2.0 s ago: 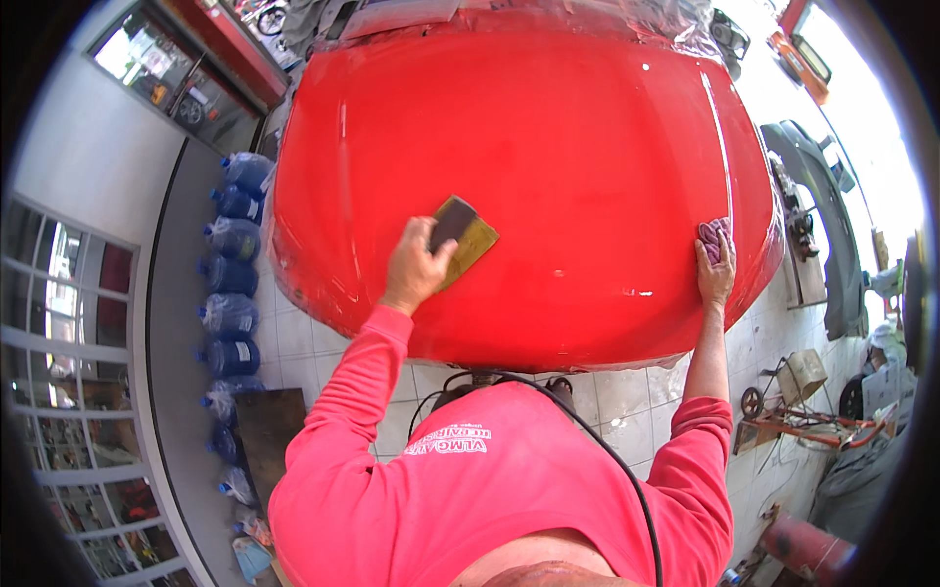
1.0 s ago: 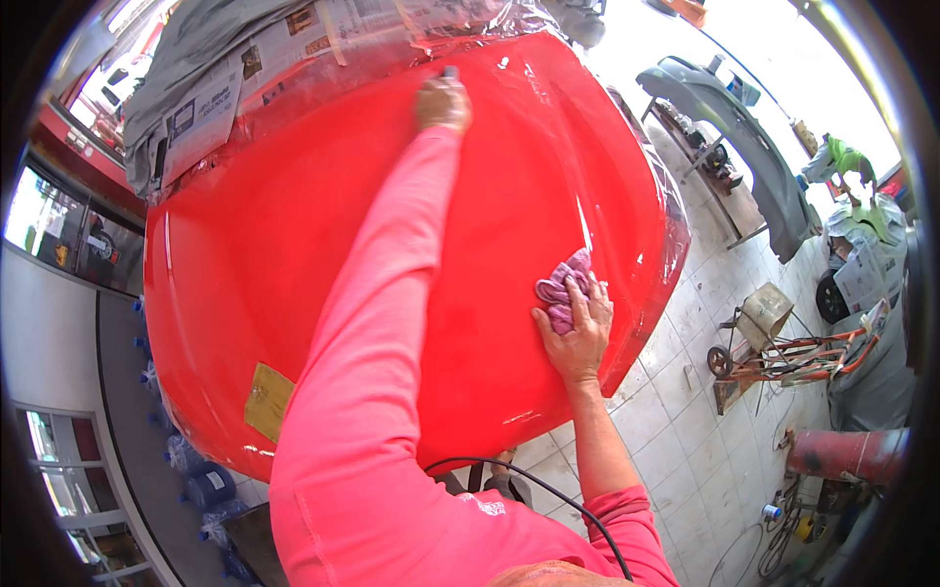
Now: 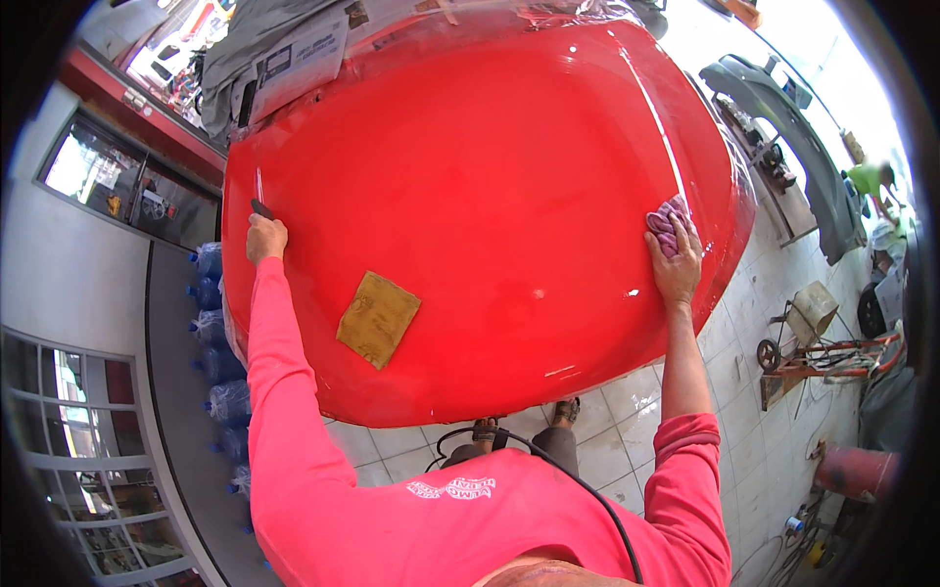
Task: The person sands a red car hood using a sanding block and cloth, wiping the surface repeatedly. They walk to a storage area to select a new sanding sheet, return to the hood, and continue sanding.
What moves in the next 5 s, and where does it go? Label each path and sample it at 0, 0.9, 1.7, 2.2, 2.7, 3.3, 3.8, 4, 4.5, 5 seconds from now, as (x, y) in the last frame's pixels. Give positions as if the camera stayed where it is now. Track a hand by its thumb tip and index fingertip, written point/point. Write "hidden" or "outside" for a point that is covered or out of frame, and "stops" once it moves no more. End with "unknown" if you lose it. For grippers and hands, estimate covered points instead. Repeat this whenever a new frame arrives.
dark sanding block: (261, 211) (461, 122) (280, 261) (283, 250) (484, 146) (379, 241) (520, 236) (648, 233) (340, 352) (309, 470)
purple cloth: (667, 225) (656, 221) (468, 282) (448, 334) (718, 463) (695, 235) (699, 265) (699, 330) (653, 456) (499, 388)
yellow sandpaper sheet: (378, 318) (378, 318) (378, 318) (391, 333) (748, 414) (714, 193) (708, 198) stops
left hand: (268, 217)/(256, 221) (481, 138)/(460, 137) (292, 269)/(279, 271) (292, 265)/(277, 260) (495, 157)/(479, 164) (404, 250)/(385, 252) (532, 264)/(515, 257) (646, 267)/(631, 242) (356, 364)/(337, 362) (308, 472)/(308, 471)
right hand: (645, 233)/(671, 214) (645, 232)/(667, 212) (446, 275)/(478, 255) (442, 303)/(446, 294) (746, 425)/(745, 417) (719, 200)/(710, 205) (731, 228)/(711, 237) (731, 309)/(711, 305) (687, 430)/(663, 430) (478, 357)/(528, 346)

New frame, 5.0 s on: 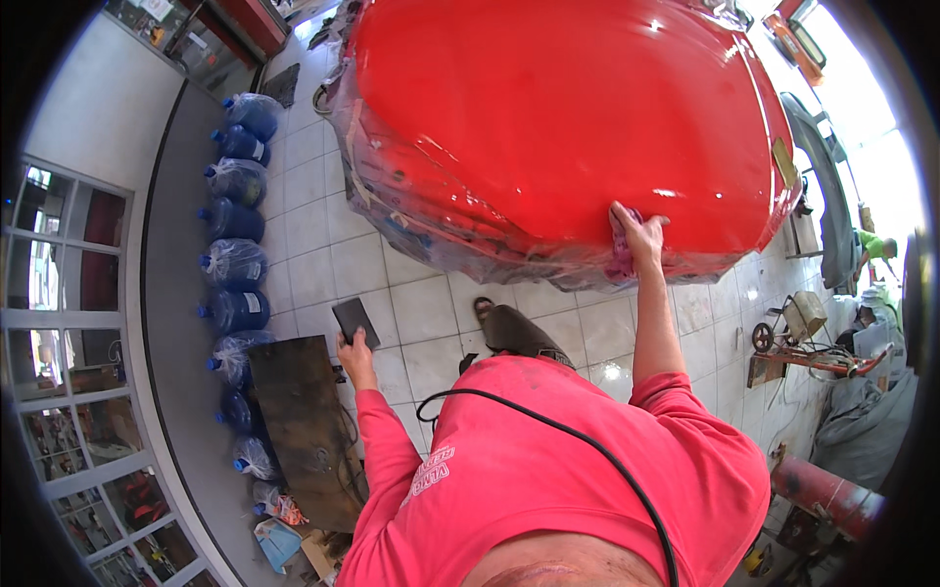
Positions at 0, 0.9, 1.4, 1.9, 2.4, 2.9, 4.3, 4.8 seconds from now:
dark sanding block: (355, 323) (347, 10) outside (484, 83) (492, 135) outside (464, 249) (426, 50)
purple cloth: (623, 242) (593, 299) (312, 419) (323, 411) (333, 403) (303, 379) (361, 317) (378, 60)
left hand: (356, 324)/(352, 326) (346, 16)/(337, 8) outside (461, 88)/(473, 79) (470, 135)/(481, 121) outside (449, 239)/(482, 229) (393, 64)/(419, 52)
right hand: (623, 203)/(650, 214) (601, 255)/(619, 266) (339, 392)/(339, 401) (302, 344)/(290, 348) (355, 383)/(352, 387) (319, 355)/(324, 365) (392, 320)/(401, 319) (365, 83)/(398, 87)

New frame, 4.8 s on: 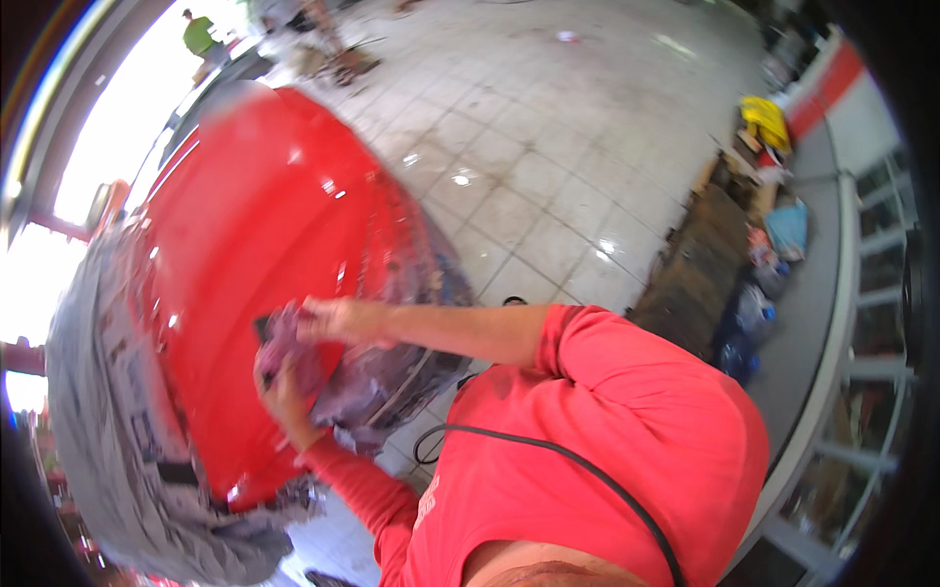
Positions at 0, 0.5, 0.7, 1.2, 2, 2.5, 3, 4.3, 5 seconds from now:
dark sanding block: (266, 330) (247, 351) hidden hidden hidden hidden hidden hidden hidden
purple cloth: (286, 348) (273, 362) (267, 373) hidden hidden hidden hidden hidden hidden
left hand: (290, 356)/(271, 345) (248, 373)/(230, 371) (235, 331)/(217, 332) (474, 217)/(468, 211) (532, 73)/(528, 73) (514, 94)/(509, 98) (544, 51)/(545, 46) outside outside
right hand: (308, 324)/(307, 322) (593, 299)/(606, 300) (642, 319)/(648, 330) (616, 187)/(616, 195) (621, 211)/(617, 223) (645, 69)/(647, 78) (645, 78)/(647, 87) (660, 29)/(661, 36) (674, 17)/(676, 24)

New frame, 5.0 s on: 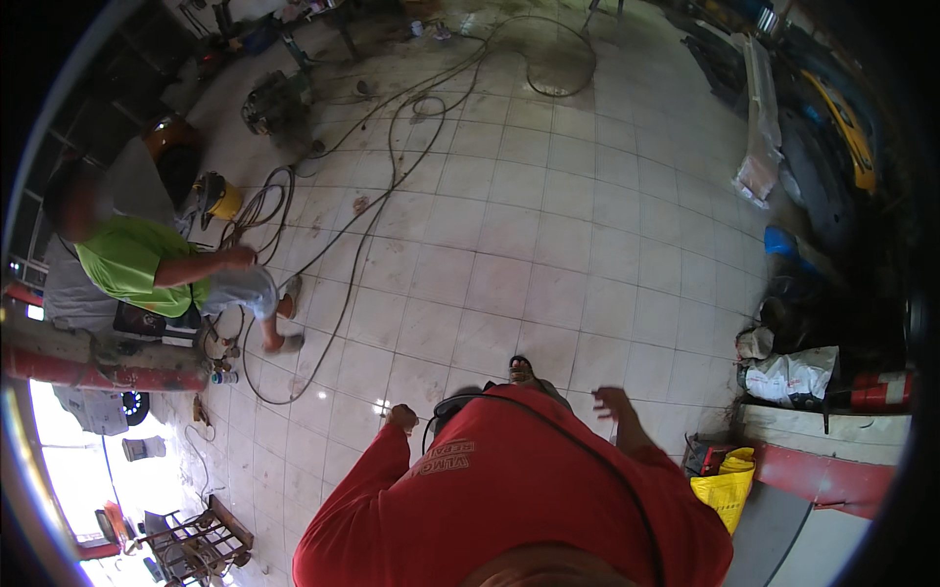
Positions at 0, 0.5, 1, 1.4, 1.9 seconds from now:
left hand: (417, 419)/(414, 420) (438, 333)/(433, 333) (439, 195)/(434, 191) (461, 169)/(454, 172) (459, 133)/(456, 139)
right hand: (588, 392)/(593, 390) (580, 271)/(585, 271) (585, 287)/(586, 292) (599, 190)/(599, 199) (586, 60)/(586, 65)

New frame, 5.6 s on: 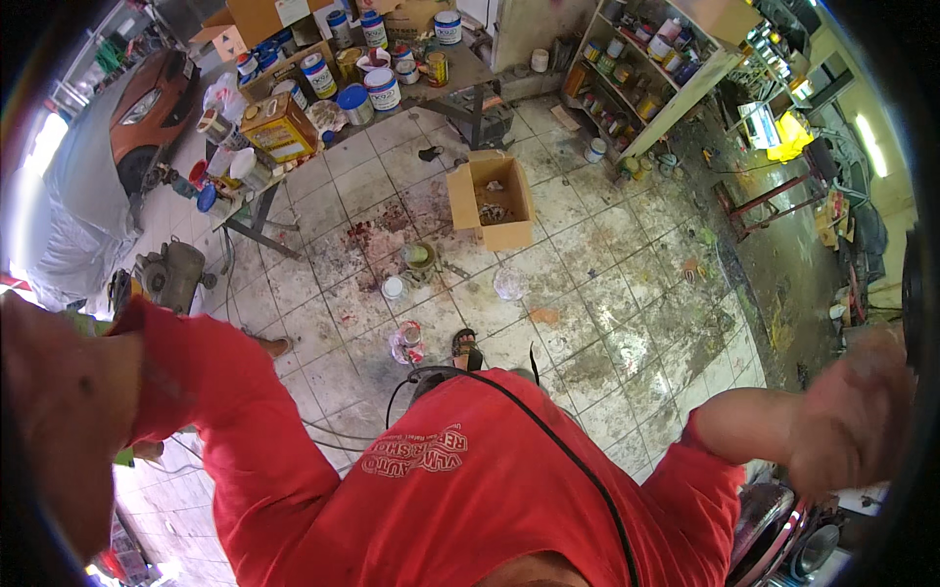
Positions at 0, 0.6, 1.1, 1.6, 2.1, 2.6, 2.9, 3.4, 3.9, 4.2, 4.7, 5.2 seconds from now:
left hand: (125, 512)/(76, 484) (411, 255)/(399, 243) (453, 126)/(447, 120) (460, 89)/(465, 85) (537, 144)/(534, 142) (572, 173)/(566, 174) (602, 192)/(593, 189) (715, 212)/(712, 211) (705, 201)/(701, 201) (766, 241)/(762, 238) (793, 251)/(790, 250) (779, 216)/(776, 217)
right hand: (834, 438)/(851, 394) (570, 321)/(568, 328) (588, 163)/(588, 165) (541, 276)/(545, 285) (541, 327)/(537, 338) (574, 338)/(567, 347) (622, 331)/(619, 343) (703, 325)/(698, 328) (745, 339)/(740, 341) (811, 279)/(808, 282) (793, 305)/(788, 307) (806, 301)/(802, 302)

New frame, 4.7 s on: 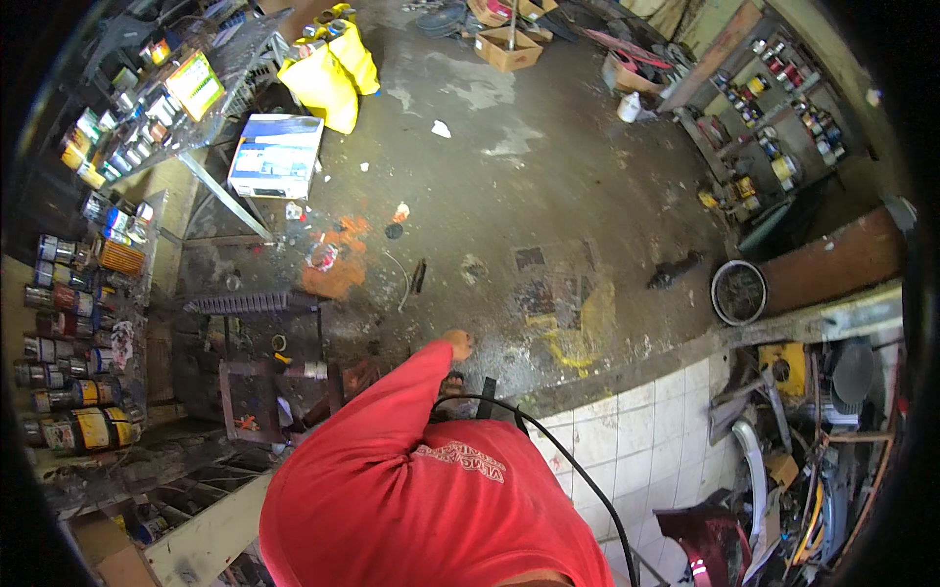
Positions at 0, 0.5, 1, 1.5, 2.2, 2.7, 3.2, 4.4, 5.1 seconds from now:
left hand: (468, 354)/(466, 345) (400, 326)/(399, 333) (425, 270)/(426, 276) (399, 116)/(395, 120) (422, 114)/(426, 116) (378, 54)/(380, 56) (378, 47)/(379, 51) (385, 33)/(388, 34) (386, 4)/(389, 7)
right hand: (533, 469)/(532, 465) (570, 344)/(567, 346) (570, 140)/(571, 140) (539, 158)/(537, 164) (488, 21)/(489, 26) (492, 34)/(494, 39) (459, 8)/(459, 8) (279, 13)/(272, 20) (235, 62)/(241, 62)

